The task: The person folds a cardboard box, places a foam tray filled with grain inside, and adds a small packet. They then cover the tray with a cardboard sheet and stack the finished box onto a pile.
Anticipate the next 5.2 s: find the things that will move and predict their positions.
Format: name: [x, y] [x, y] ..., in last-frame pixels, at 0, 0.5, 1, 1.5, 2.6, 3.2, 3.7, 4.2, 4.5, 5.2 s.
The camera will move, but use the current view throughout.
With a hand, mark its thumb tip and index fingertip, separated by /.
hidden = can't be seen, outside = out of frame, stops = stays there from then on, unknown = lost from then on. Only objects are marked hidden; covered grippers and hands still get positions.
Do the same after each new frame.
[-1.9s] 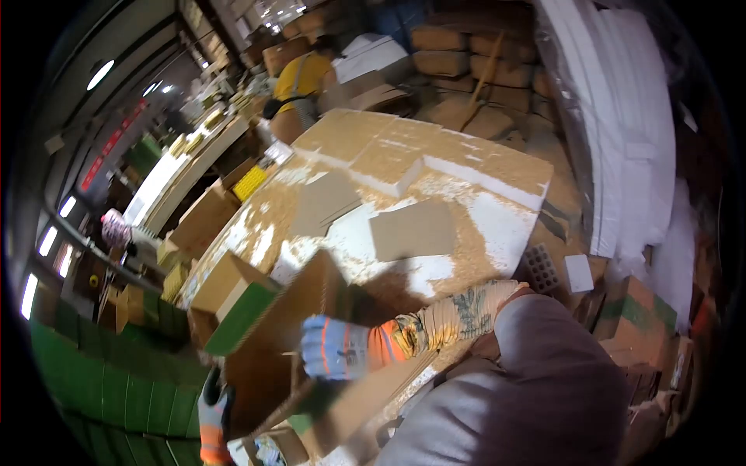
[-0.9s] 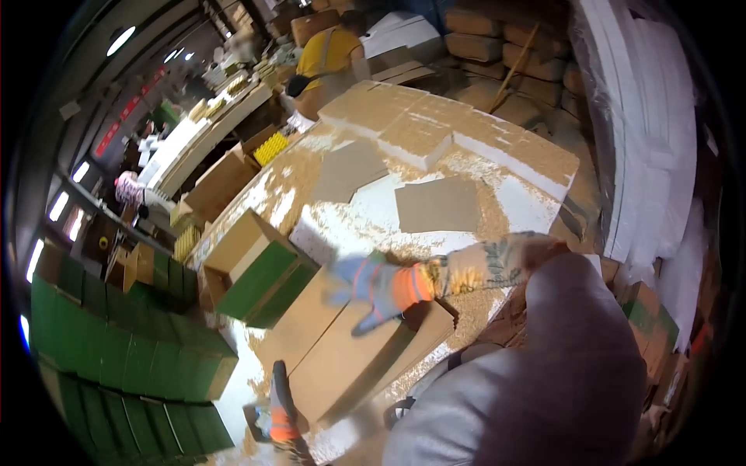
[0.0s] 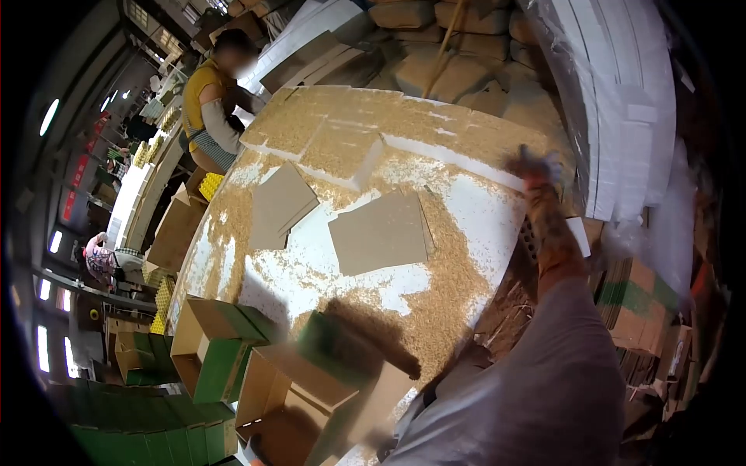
green and brown cardboard box: [297, 408] [293, 410] [300, 402] [326, 423] [296, 400] [296, 400] [297, 405] [299, 391] [300, 390] [212, 252]
white foam tray of grain: [501, 151] [511, 213] [300, 326] [265, 450] [298, 399] [298, 399] [298, 399] hidden hidden hidden
brown cardboard sheet: [378, 233] [378, 233] [378, 233] [378, 233] [378, 233] [362, 250] [299, 415] [298, 400] [298, 393] [197, 244]
small colourful packet: hidden hidden hidden hidden outside [275, 411] hidden hidden hidden hidden
left hand: [250, 434]/[247, 427] [252, 434]/[255, 428] [256, 425]/[244, 416] [246, 432]/[242, 421] outside [251, 427]/[225, 413] [252, 446]/[237, 435] [295, 422]/[284, 415] [282, 420]/[273, 405] [190, 394]/[182, 391]
right hand: [518, 165]/[535, 161] [556, 214]/[539, 218] [383, 262]/[359, 255] [247, 396]/[251, 388] [270, 360]/[251, 332] [368, 269]/[363, 248] [321, 419]/[316, 414] [312, 386]/[300, 377] [324, 369]/[313, 358] [258, 235]/[251, 234]

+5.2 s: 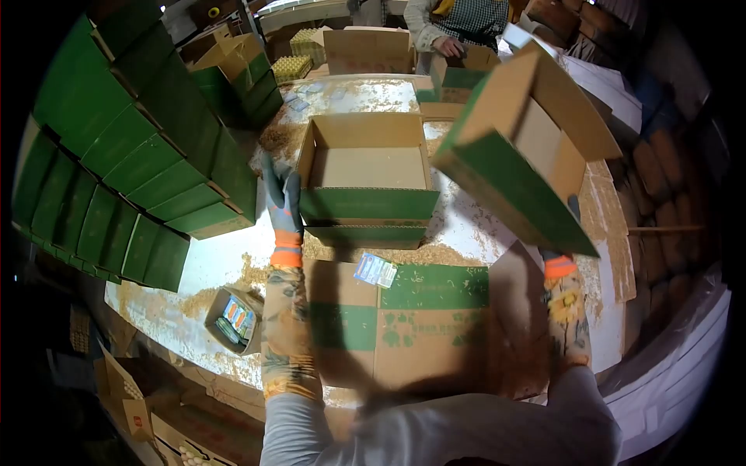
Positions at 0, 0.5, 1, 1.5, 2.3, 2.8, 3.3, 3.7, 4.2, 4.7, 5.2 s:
green and brown cardboard box: [525, 151] [346, 142] stops
green and brown cardboard box: [402, 326] [402, 326] [415, 385] [424, 382] [418, 392] [420, 327] [448, 323] [407, 333] [412, 317] [410, 343] [426, 340]
white foam tray of grain: [615, 256] [615, 256] [615, 256] [615, 256] [615, 256] [615, 256] [615, 267] [570, 324] [568, 334] [457, 306] [435, 322]
brown cardboard sheet: [539, 137] [341, 134] stops
left hand: [303, 180]/[290, 162] [346, 318]/[323, 267] [359, 418]/[368, 377] [332, 333]/[330, 276] [359, 358]/[275, 307] [323, 359]/[315, 337] [377, 319]/[353, 282] [342, 306]/[326, 282] [330, 291]/[316, 266] [345, 293]/[341, 272] [359, 270]/[364, 262]
right hand: [548, 194]/[537, 180] [443, 194]/[456, 173] [445, 393]/[446, 374] [449, 414]/[454, 394] [457, 353]/[469, 319] [485, 380]/[505, 315] [595, 272]/[610, 266] [597, 319]/[612, 311] [606, 339]/[609, 322] [513, 325]/[488, 276] [418, 325]/[398, 293]

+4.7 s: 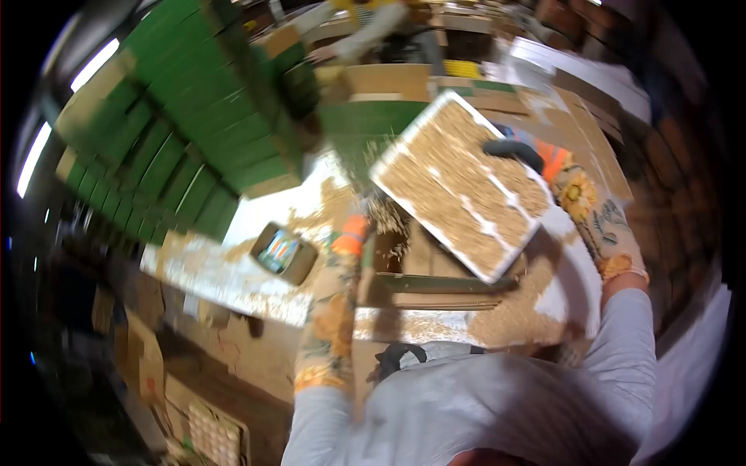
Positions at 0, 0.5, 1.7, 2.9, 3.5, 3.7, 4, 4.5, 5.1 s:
green and brown cardboard box: [431, 250] [447, 248] [449, 241] [449, 241] [456, 241] [447, 243] [492, 185] [379, 85] [373, 73]
green and brown cardboard box: [431, 299] [431, 299] [431, 299] [431, 299] [431, 299] [431, 299] [431, 299] [431, 299] [418, 255]
white foam tray of grain: [462, 186] [445, 237] [439, 246] [439, 246] hidden hidden hidden hidden hidden
brown cardboard sheet: hidden hidden hidden [472, 191] [458, 245] [445, 246] [493, 188] [368, 80] hidden
brown cardboard sheet: hidden hidden hidden [453, 121] [471, 104] stops
small colourful packet: hidden hidden [272, 248] [467, 245] hidden hidden hidden hidden hidden
left hand: [379, 203]/[376, 190] [390, 182]/[394, 182] [263, 249]/[261, 246] [360, 204]/[358, 177] [404, 236]/[402, 228] [422, 246]/[410, 224] [409, 169]/[417, 157] [323, 127]/[323, 121] [379, 308]/[397, 282]
right hand: [488, 151]/[472, 141] [436, 215]/[420, 198] [532, 234]/[541, 219] [480, 225]/[473, 214] [514, 230]/[499, 225] [485, 250]/[487, 234] [536, 202]/[526, 196] [442, 90]/[440, 81] [424, 303]/[416, 276]

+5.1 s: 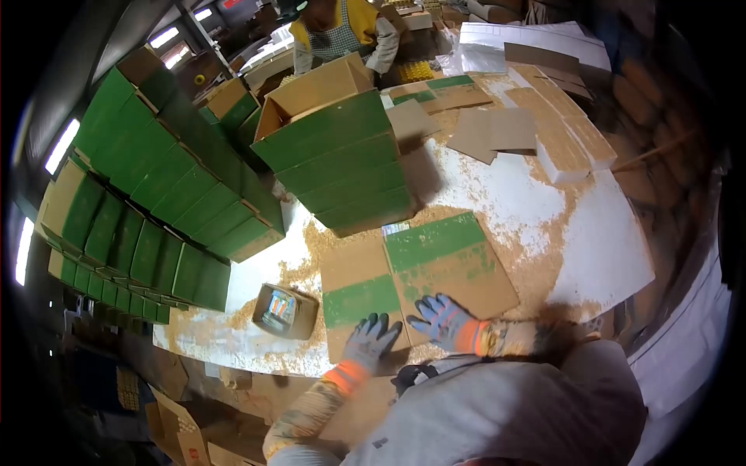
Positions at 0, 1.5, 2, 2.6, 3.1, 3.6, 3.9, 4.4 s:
green and brown cardboard box: [414, 283] [397, 286] [393, 263] [368, 286] [383, 272] [405, 264] [406, 289] [415, 270]
white foam tray of grain: [563, 155] [563, 155] [563, 155] [563, 151] [520, 271] [518, 166] [414, 229] [419, 269]
left hand: [386, 349]/[398, 322] [348, 285]/[301, 263] [343, 319]/[335, 302] [330, 268]/[313, 237] [327, 269]/[313, 237] [343, 240]/[332, 224] [324, 240]/[329, 236] [331, 235]/[335, 233]
right hand: [429, 335]/[414, 311] [438, 286]/[426, 256] [468, 288]/[470, 239] [552, 183]/[556, 176] [540, 257]/[547, 235] [566, 150]/[543, 128] [421, 208]/[395, 186] [392, 260]/[384, 245]

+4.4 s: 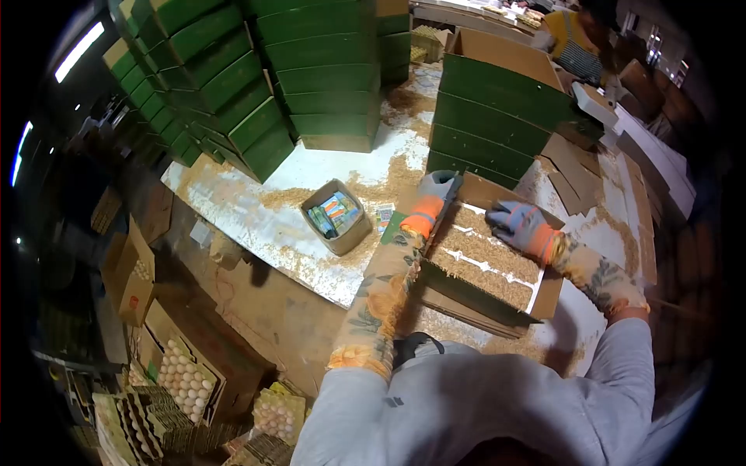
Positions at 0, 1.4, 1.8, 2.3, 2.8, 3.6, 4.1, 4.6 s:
green and brown cardboard box: [490, 254] [491, 256] [491, 256] [491, 256] [508, 254] [493, 55] [504, 45] [504, 45]
green and brown cardboard box: [449, 303] [449, 303] [449, 303] [449, 303] [449, 303] [449, 303] [427, 278] [442, 220]
white foam tray of grain: [487, 256] [423, 279] [423, 279] hidden hidden hidden hidden hidden
brown cardboard sheet: [571, 186] [578, 226] [516, 202] [509, 259] [500, 259] hidden hidden hidden
small colourful packet: [335, 210] [496, 216] hidden hidden hidden hidden hidden hidden
left hand: [460, 176]/[457, 177] [517, 218]/[526, 178] [427, 160]/[422, 132] [473, 226]/[477, 196] [473, 248]/[467, 226] [437, 85]/[423, 75] [448, 303]/[464, 245] [478, 189]/[477, 188]
right hand: [497, 231]/[496, 215] [565, 238]/[566, 237] [574, 252]/[571, 244] [554, 267]/[550, 242] [530, 284]/[529, 272] [541, 77]/[542, 82] [486, 325]/[489, 295] [538, 249]/[557, 203]

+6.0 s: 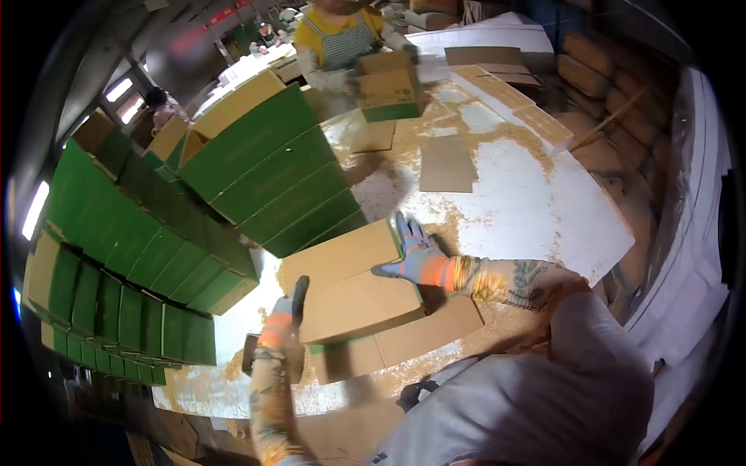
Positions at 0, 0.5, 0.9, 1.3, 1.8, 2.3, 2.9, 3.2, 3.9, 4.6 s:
green and brown cardboard box: [350, 285] [398, 263] [396, 269] [394, 274] [389, 289] [384, 315] [389, 302] stops
white foam tray of grain: [543, 128] [543, 128] [535, 176] [519, 233] [512, 254] [378, 254] [394, 307] [399, 303] [399, 303] hidden
brown cardboard sheet: [446, 164] [446, 164] [446, 164] [446, 164] [446, 164] [446, 164] [446, 164] [446, 164] [421, 194] [392, 300]
small colourful packet: hidden hidden hidden hidden hidden hidden [254, 362] [264, 350] [346, 262] hidden
left hand: [305, 292]/[299, 286] [315, 307]/[288, 295] unknown
right hand: [380, 269]/[384, 234] [452, 274]/[426, 242] unknown

